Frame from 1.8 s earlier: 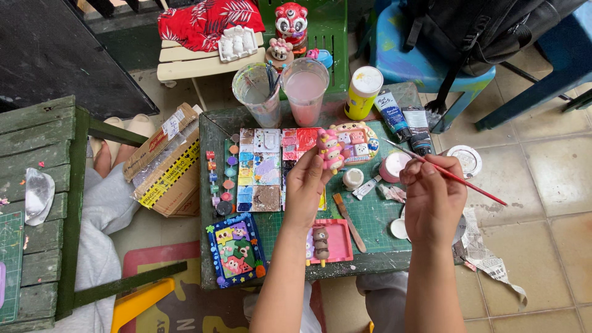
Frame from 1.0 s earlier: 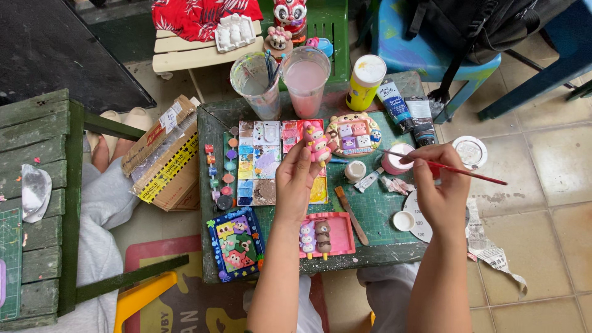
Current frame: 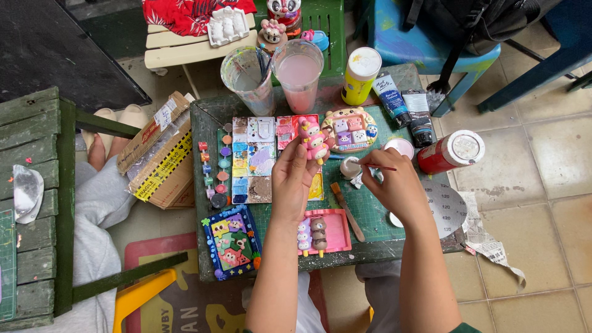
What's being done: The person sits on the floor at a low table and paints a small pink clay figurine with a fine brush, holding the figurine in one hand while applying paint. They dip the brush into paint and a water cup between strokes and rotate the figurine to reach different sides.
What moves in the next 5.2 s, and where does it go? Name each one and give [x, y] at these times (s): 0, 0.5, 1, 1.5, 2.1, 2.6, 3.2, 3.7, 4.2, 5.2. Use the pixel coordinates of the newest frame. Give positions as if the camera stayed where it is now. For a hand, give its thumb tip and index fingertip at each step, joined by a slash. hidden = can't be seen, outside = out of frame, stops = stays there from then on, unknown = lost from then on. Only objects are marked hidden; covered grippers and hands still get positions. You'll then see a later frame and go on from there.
pink clay bunny figurine on a stick: [314, 141] [316, 141] [319, 141] [323, 143] [319, 141] [318, 141] [324, 141] [346, 160] [360, 173] [360, 172]
fine red-handled paintbrush: [375, 166] [418, 154] [432, 155] [449, 163] [407, 163] [381, 168] [434, 154] [474, 187] [473, 217] [463, 237]
left hand: [299, 147]/[312, 130] [300, 147]/[313, 129] [303, 147]/[317, 129] [308, 151]/[320, 133] [307, 149]/[315, 131] [307, 148]/[314, 130] [314, 150]/[319, 131] [335, 165]/[342, 151] [347, 177]/[358, 164] [350, 178]/[357, 163]
right hand: [361, 172]/[363, 164] [402, 156]/[400, 155] [421, 153]/[405, 153] [410, 153]/[415, 150] [376, 168]/[376, 162] [364, 173]/[362, 165] [412, 155]/[406, 152] [430, 183]/[436, 180] [421, 194]/[434, 191] [407, 198]/[428, 195]

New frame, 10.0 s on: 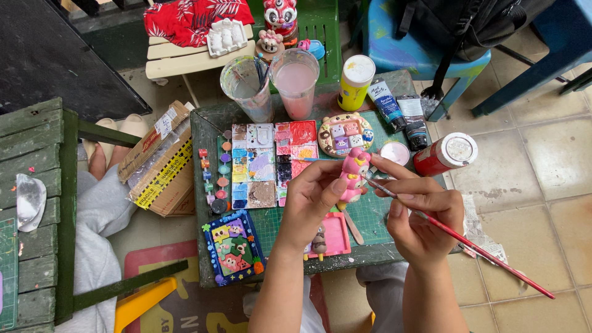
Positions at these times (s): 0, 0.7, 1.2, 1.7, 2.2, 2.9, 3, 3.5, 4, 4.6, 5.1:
fine red-handled paintbrush: [458, 237] [460, 232] [458, 239] [454, 242] [464, 234] [460, 232] [460, 232] [463, 234] [467, 228] [450, 235] [464, 228]
left hand: [342, 180]/[349, 166] [340, 179]/[350, 166] [336, 176]/[349, 165] [333, 175]/[349, 165] [330, 174]/[351, 163] [334, 179]/[351, 166] [335, 178]/[351, 165] [334, 176]/[352, 164] [328, 172]/[349, 160] stops
right hand: [393, 201]/[414, 195] [401, 198]/[419, 195] [398, 197]/[419, 195] [391, 196]/[414, 195] [404, 192]/[426, 194] [400, 190]/[418, 193] [400, 189]/[419, 192] [399, 190]/[420, 195] [409, 188]/[425, 189] [392, 191]/[409, 193] [407, 191]/[422, 191]

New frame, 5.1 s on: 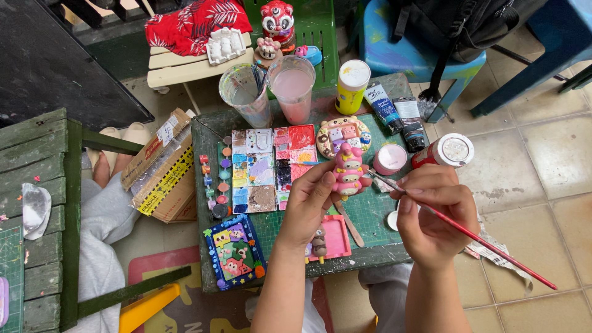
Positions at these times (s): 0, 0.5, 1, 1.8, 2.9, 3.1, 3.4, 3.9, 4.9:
pink clay bunny figurine on a stick: [348, 170] [345, 165] [344, 164] [344, 164] [331, 151] [326, 148] [323, 147] [318, 143] [365, 225]
fine red-handled paintbrush: [461, 228] [462, 228] [438, 237] [443, 235] [453, 180] [455, 176] [444, 166] [428, 163] [405, 257]
left hand: [329, 176]/[346, 161] [326, 169]/[345, 155] [327, 171]/[344, 154] [326, 170]/[343, 154] [315, 158]/[336, 145] [311, 155]/[330, 143] [308, 154]/[322, 141] [306, 152]/[311, 131] [351, 220]/[356, 199]
right hand: [404, 193]/[419, 192] [414, 200]/[422, 197] [391, 202]/[399, 200] [394, 199]/[401, 198] [423, 168]/[430, 168] [436, 168]/[435, 167] [427, 162]/[428, 164] [414, 150]/[405, 144] [375, 239]/[398, 253]

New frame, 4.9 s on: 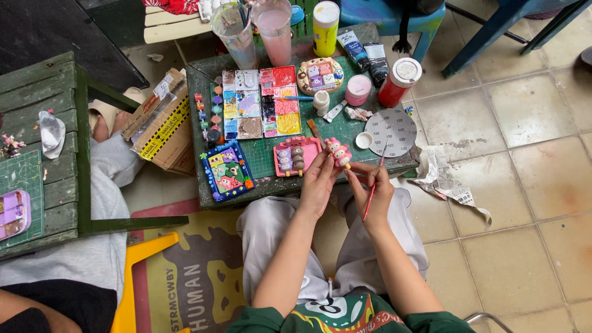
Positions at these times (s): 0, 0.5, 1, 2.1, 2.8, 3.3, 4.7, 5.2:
fine red-handled paintbrush: [375, 183] [384, 186] [376, 170] [359, 172] [302, 16] [291, 30] [282, 2] [281, 5]
left hand: [329, 157]/[335, 142] [323, 168]/[333, 156] [306, 176]/[315, 172] [309, 176]/[315, 174] [290, 69]/[275, 47] [302, 72]/[287, 45] [304, 78]/[286, 47] [306, 78]/[287, 46]
right hand: [349, 171]/[369, 180] [363, 166]/[378, 181] [361, 147]/[374, 161] [353, 150]/[365, 155] [303, 15]/[314, 10] [290, 12]/[294, 10] outside outside

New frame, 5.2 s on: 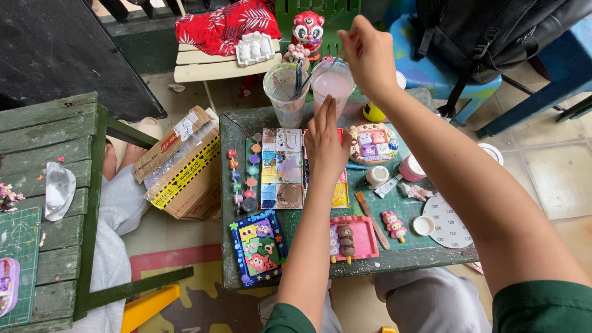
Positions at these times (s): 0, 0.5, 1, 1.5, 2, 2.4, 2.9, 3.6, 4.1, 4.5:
fine red-handled paintbrush: [335, 61] [332, 58] [333, 58] [515, 182] [427, 209] [430, 205] [429, 208] [449, 225] [456, 247] [426, 215]
left hand: [346, 133]/[331, 99] [349, 133]/[331, 97] [348, 132]/[332, 97] [343, 125]/[337, 103] [390, 202]/[390, 201] [391, 197]/[394, 189] [388, 200]/[393, 189] [389, 196]/[393, 185] [351, 213]/[353, 209] [333, 199]/[336, 196]
right hand: [335, 32]/[350, 39] [336, 44]/[340, 40] [334, 30]/[349, 34] [497, 167]/[496, 171] [430, 208]/[426, 208] [442, 206]/[433, 208] [443, 209]/[433, 206] [475, 232]/[463, 225] [460, 249]/[443, 238] [382, 229]/[395, 221]

